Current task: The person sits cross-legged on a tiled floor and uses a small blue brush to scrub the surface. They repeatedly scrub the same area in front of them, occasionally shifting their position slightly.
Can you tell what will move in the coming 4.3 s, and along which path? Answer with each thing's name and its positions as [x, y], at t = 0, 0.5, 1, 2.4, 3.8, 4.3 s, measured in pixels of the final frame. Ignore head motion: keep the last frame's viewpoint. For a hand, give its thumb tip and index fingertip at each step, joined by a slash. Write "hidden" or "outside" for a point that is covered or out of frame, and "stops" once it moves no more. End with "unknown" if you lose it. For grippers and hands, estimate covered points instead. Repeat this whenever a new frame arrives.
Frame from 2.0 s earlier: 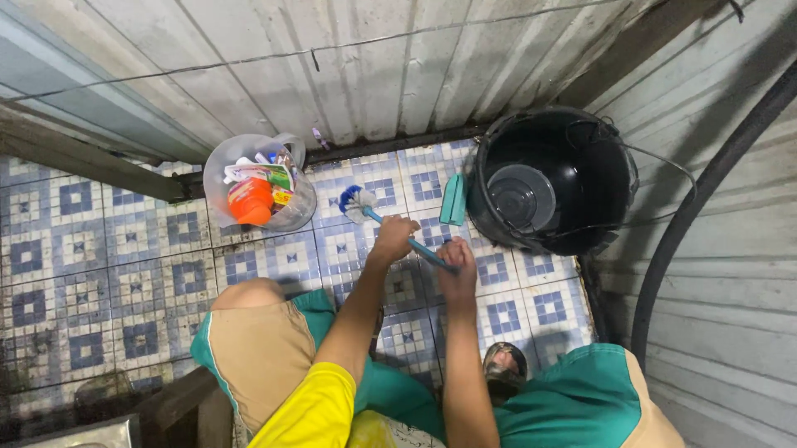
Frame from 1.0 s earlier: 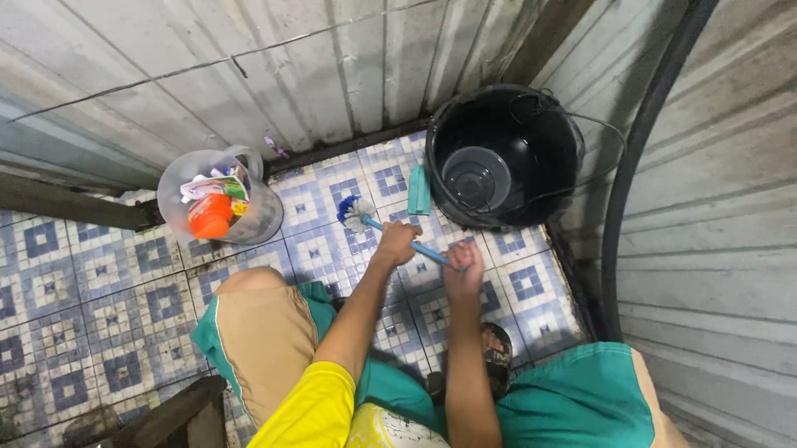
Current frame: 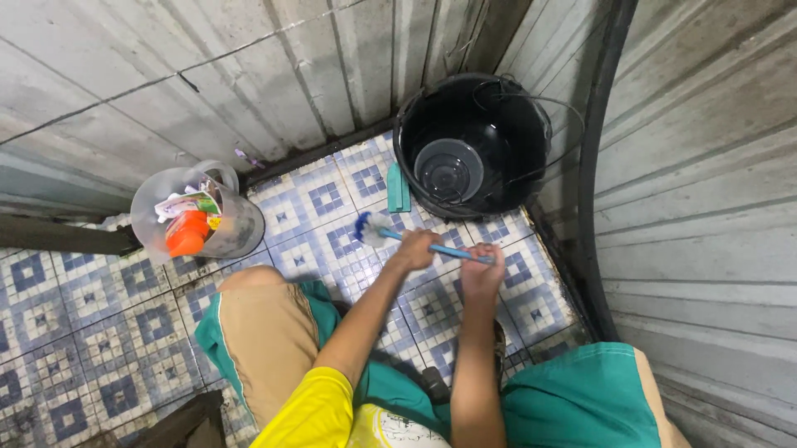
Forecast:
blue toilet brush: [425, 244] [426, 244] [421, 242] [373, 234] [364, 237] [379, 241]
left hand: [433, 252]/[443, 250] [433, 250]/[445, 248] [430, 249]/[442, 246] [386, 241]/[397, 238] [380, 237]/[385, 228] [390, 241]/[403, 236]
right hand: [497, 244]/[489, 252] [499, 240]/[490, 251] [498, 243]/[488, 255] [448, 236]/[446, 254] [423, 226]/[422, 240] [448, 226]/[445, 245]

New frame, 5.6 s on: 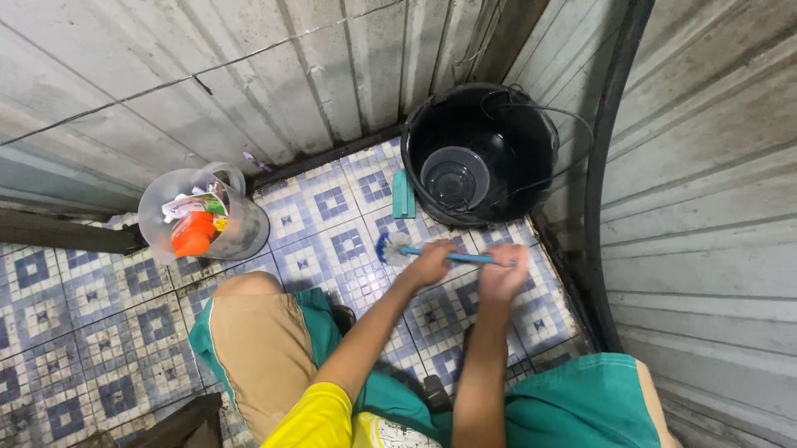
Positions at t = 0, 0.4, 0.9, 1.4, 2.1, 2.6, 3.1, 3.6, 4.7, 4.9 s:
blue toilet brush: [442, 255] [442, 255] [430, 254] [428, 252] [380, 247] [373, 246] [363, 244] [358, 250] [340, 249] [360, 241]
left hand: [450, 262]/[462, 256] [451, 260]/[464, 259] [436, 256]/[450, 255] [433, 258]/[447, 255] [386, 250]/[396, 244] [384, 252]/[389, 244] [375, 248]/[380, 243] [370, 254]/[376, 246] [333, 253]/[337, 251] [360, 248]/[364, 240]
right hand: [526, 245]/[512, 262] [528, 245]/[515, 266] [509, 240]/[494, 254] [505, 236]/[488, 252] [445, 249]/[432, 259] [435, 241]/[422, 249] [422, 237]/[410, 244] [421, 243]/[408, 252] [372, 227]/[364, 227] [388, 208]/[382, 208]

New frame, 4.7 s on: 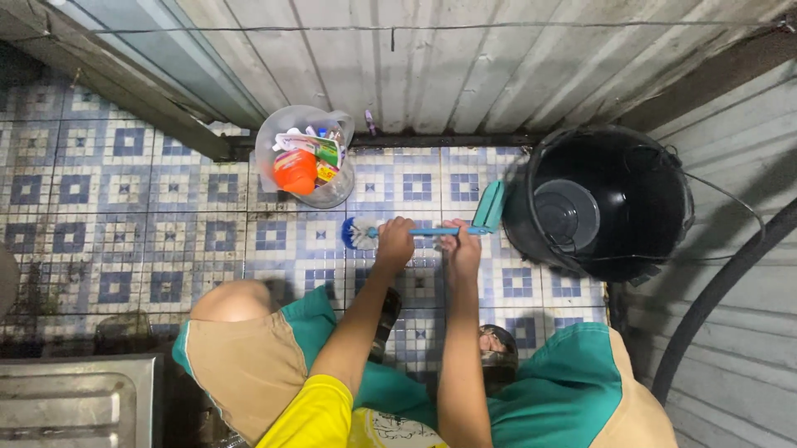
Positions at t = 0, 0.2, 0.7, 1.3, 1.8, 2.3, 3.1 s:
blue toilet brush: [418, 231] [442, 231] [434, 230] [457, 231] [445, 228] [469, 219] [476, 225]
left hand: [410, 232]/[414, 231] [438, 238]/[444, 232] [427, 239]/[434, 230] [448, 236]/[456, 227] [434, 229]/[443, 218] [461, 227]/[468, 211] [448, 160]/[455, 140]
right hand: [465, 224]/[455, 221] [489, 213]/[481, 211] [480, 213]/[474, 209] [503, 216]/[501, 209] [482, 222]/[493, 209] [501, 215]/[518, 201] [593, 229]/[590, 202]

